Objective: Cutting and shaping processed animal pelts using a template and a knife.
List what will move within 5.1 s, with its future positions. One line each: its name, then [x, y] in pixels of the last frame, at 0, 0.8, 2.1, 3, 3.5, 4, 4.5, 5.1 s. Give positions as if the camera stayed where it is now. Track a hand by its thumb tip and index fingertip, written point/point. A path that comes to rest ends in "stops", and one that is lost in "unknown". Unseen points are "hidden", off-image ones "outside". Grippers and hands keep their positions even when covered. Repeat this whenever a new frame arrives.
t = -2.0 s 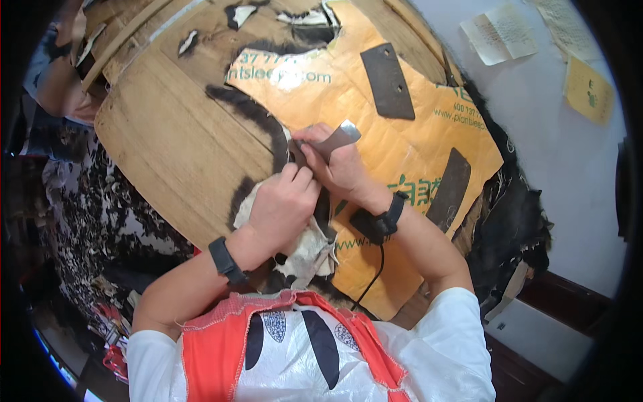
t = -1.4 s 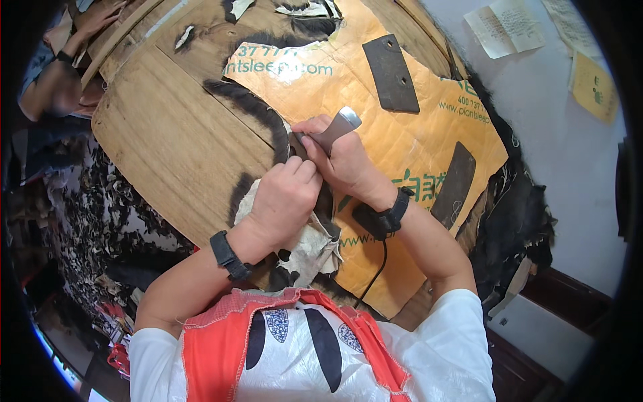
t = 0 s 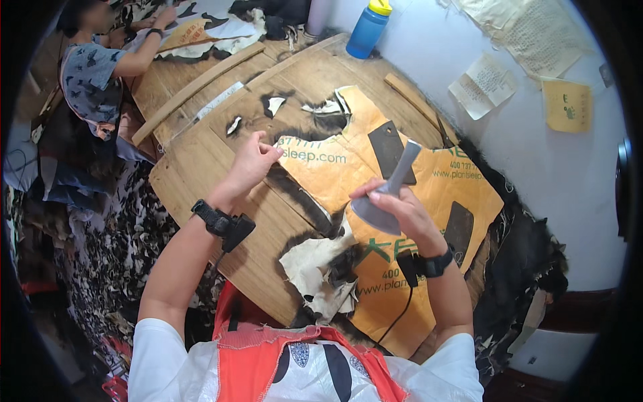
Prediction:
wide-bladed metal knife: [387, 196] [313, 124] [328, 179] [386, 178] [392, 190] stops
orange vest-shaped template: [407, 216] [411, 202] [415, 229] stops
large irregular black pelt with cream back: [321, 269] [321, 269] [321, 269] [321, 269] [316, 278] [266, 255] [285, 224] [273, 215]
narrow fur strip: hidden [271, 158] [256, 138] [190, 153] hidden hidden hidden hidden
left hand: [277, 149]/[270, 143] [260, 143]/[259, 144] [247, 117]/[241, 115] [192, 153]/[189, 133] [291, 259]/[275, 247] [257, 210]/[274, 198] [254, 170]/[259, 166] [277, 182]/[271, 168]
right hand: [370, 197]/[352, 199] [291, 135]/[284, 136] [313, 192]/[306, 181] [396, 180]/[406, 158] outside [305, 268]/[316, 262] [337, 235]/[339, 243] [286, 248]/[298, 250]

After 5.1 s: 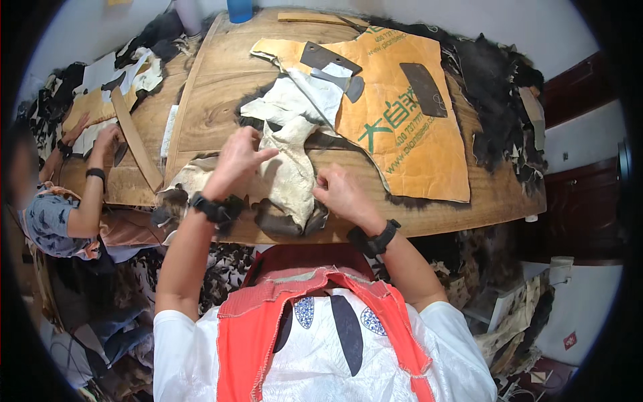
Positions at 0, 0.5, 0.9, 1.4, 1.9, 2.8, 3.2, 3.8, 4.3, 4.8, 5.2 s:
large irregular black pelt with cream back: [281, 176] [275, 186] [275, 198] [268, 196] [250, 197] [491, 74] [481, 105] [481, 105] [481, 105] [481, 105] hidden
medium black pelt piece with tan back: hidden hidden hidden hidden [489, 149] [503, 163] [458, 148] [425, 170] hidden hidden hidden
triangular black pelt patch with cream back: [486, 149] [486, 149] [486, 149] [486, 149] [486, 149] [486, 149] [486, 149] [486, 149] [478, 156] [442, 179] [338, 184]
left hand: [264, 148]/[250, 144] [231, 212]/[231, 208] [254, 250]/[267, 222] [261, 245]/[263, 214] [229, 200]/[226, 200] [506, 64]/[508, 44] [450, 146]/[456, 142] [409, 165]/[401, 154] [400, 189]/[399, 190] [443, 172]/[428, 132] [319, 170]/[319, 163]
right hand: [312, 187]/[322, 182] [343, 211]/[332, 201] [348, 229]/[340, 219] [315, 225]/[314, 202] [486, 165]/[490, 168] [519, 176]/[516, 164] [503, 157]/[496, 152] [437, 158]/[419, 161] [495, 156]/[493, 149] [453, 164]/[440, 160] [367, 178]/[365, 185]

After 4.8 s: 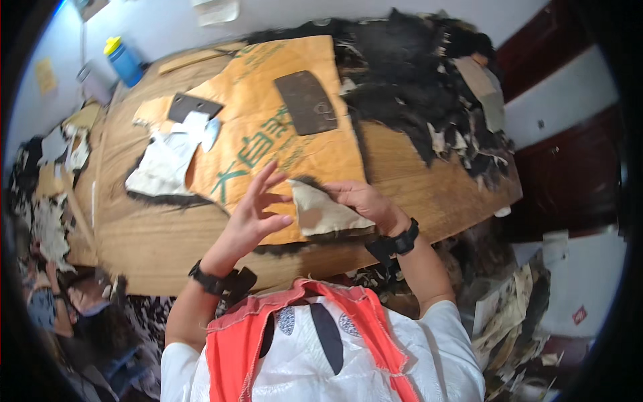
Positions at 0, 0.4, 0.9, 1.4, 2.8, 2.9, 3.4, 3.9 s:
wide-bladed metal knife: [210, 134] [210, 134] [210, 134] [201, 135] [238, 142] stops
orange vest-shaped template: [266, 126] [266, 126] [266, 126] [266, 126] [247, 129] [267, 128] [274, 134] [267, 137]
triangular black pelt patch with cream back: [323, 213] [209, 237] [155, 206] [145, 206] [130, 203] stops
left hand: [292, 218]/[278, 166] [185, 229]/[187, 221] [137, 192]/[138, 198] [134, 207]/[127, 183] [133, 215]/[131, 199] [142, 215]/[140, 187] [189, 194]/[190, 161] [217, 220]/[215, 202]
right hand: [330, 195]/[312, 193] [231, 228]/[235, 234] [172, 202]/[185, 211] [198, 151]/[211, 143] [185, 169]/[183, 166] [198, 164]/[200, 162] [270, 162]/[272, 164] [309, 170]/[307, 169]

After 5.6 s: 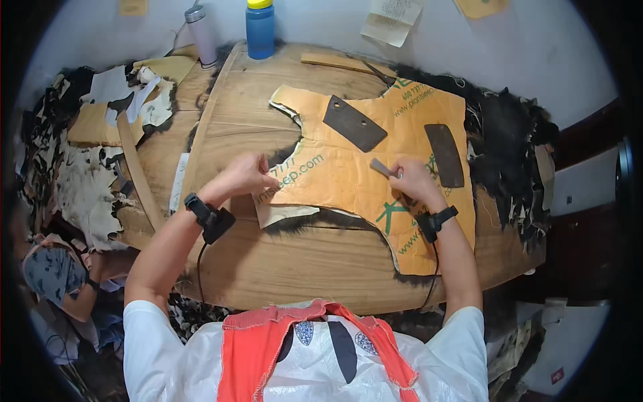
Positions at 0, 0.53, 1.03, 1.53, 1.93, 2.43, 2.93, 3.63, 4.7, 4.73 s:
wide-bladed metal knife: [387, 171] [339, 222] [325, 230] [349, 168] [363, 172] stops
orange vest-shaped template: [387, 161] [384, 165] [383, 163] [396, 162] [404, 164] stops
triangular black pelt patch with cream back: [281, 214] [281, 214] [281, 214] [281, 214] [271, 211] [271, 207] [277, 205] [267, 203] [277, 207] [278, 208]
left hand: [275, 185]/[261, 177] [282, 166]/[275, 166] [274, 203]/[286, 184] [268, 169]/[273, 157] [265, 198]/[266, 187] [272, 194]/[272, 186] [273, 193]/[271, 189] stops
right hand: [393, 178]/[397, 174] [354, 226]/[356, 218] [339, 234]/[342, 226] [349, 175]/[358, 167] [275, 204]/[284, 190] [278, 193]/[284, 189] [283, 181]/[284, 180] [281, 194]/[287, 176] [288, 243]/[293, 243] [316, 229]/[317, 230]

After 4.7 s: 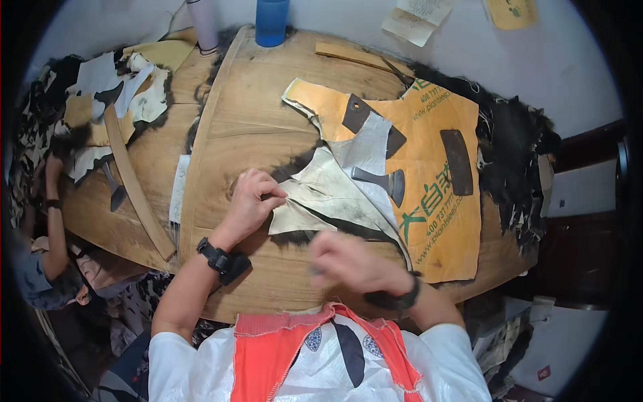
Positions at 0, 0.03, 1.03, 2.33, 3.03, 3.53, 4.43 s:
triangular black pelt patch with cream back: [295, 220] [296, 220] [300, 221] [299, 222] [299, 222] [295, 222] [311, 220]
needle with white thread: hidden hidden [284, 279] [287, 247] [297, 271] [368, 244] [353, 229]
left hand: [283, 201]/[281, 197] [283, 201]/[281, 197] [281, 200]/[281, 197] [284, 199]/[280, 195] [282, 197]/[279, 197] [280, 199]/[274, 207] [295, 230]/[294, 195]
right hand: [315, 265]/[318, 264] [344, 249]/[343, 249] [289, 312]/[297, 305] [296, 270]/[302, 265] [307, 294]/[317, 291] [382, 248]/[391, 254] [353, 231]/[366, 231]

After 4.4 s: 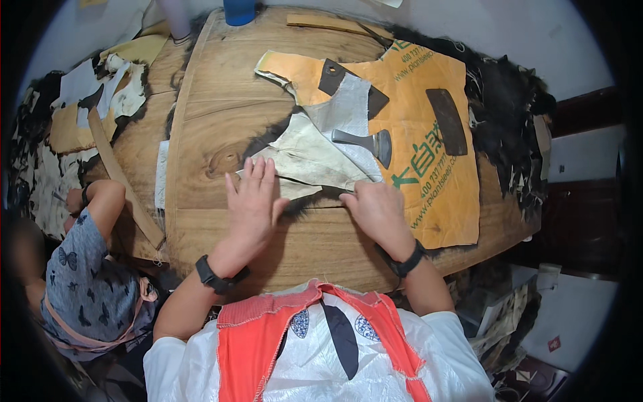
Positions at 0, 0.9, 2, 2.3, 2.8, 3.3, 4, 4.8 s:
needle with white thread: [340, 195] [306, 175] [297, 176] [316, 186] [352, 204] [392, 229] [293, 245] [287, 211]
left hand: [280, 202]/[274, 165] [291, 179]/[290, 174] [291, 179]/[290, 173] [288, 178]/[287, 172] [287, 182]/[286, 174] [287, 180]/[286, 172] [285, 180]/[284, 176] [289, 201]/[296, 196]
right hand: [340, 197]/[354, 196] [307, 170]/[312, 169] [298, 181]/[298, 164] [297, 184]/[299, 178] [359, 219]/[358, 221] [400, 235]/[406, 233] [298, 276]/[301, 269] [297, 223]/[297, 222]

